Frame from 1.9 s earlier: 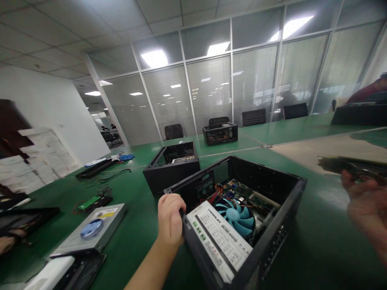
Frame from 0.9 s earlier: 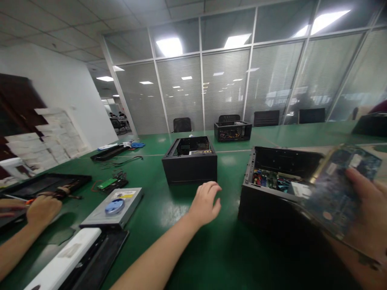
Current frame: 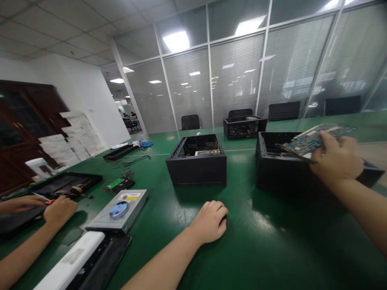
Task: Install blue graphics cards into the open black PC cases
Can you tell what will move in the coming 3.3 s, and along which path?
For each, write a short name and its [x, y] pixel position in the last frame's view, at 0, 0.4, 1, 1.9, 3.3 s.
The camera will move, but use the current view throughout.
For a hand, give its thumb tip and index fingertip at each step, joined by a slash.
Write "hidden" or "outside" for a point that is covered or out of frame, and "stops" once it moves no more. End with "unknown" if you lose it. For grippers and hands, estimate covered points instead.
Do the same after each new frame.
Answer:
black PC case with dark fan: [197, 160] [199, 160] [198, 174] [222, 269] outside
blue graphics card: [317, 140] [317, 141] [315, 142] [381, 187] hidden
left hand: [225, 223]/[226, 218] [205, 158]/[195, 156] [201, 169]/[190, 178] [138, 230]/[135, 206] [184, 190]/[188, 175]
right hand: [314, 146]/[322, 132] [313, 146]/[320, 134] [313, 145]/[322, 133] [376, 191]/[349, 189] unknown

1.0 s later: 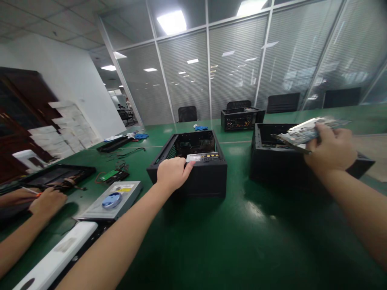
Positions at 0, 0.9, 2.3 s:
black PC case with dark fan: [190, 165] [210, 255] [222, 274]
blue graphics card: [310, 133] [368, 176] hidden
left hand: [193, 160]/[183, 169] [126, 221]/[123, 197] [175, 181]/[180, 166]
right hand: [308, 135]/[318, 123] [363, 180]/[337, 179] unknown

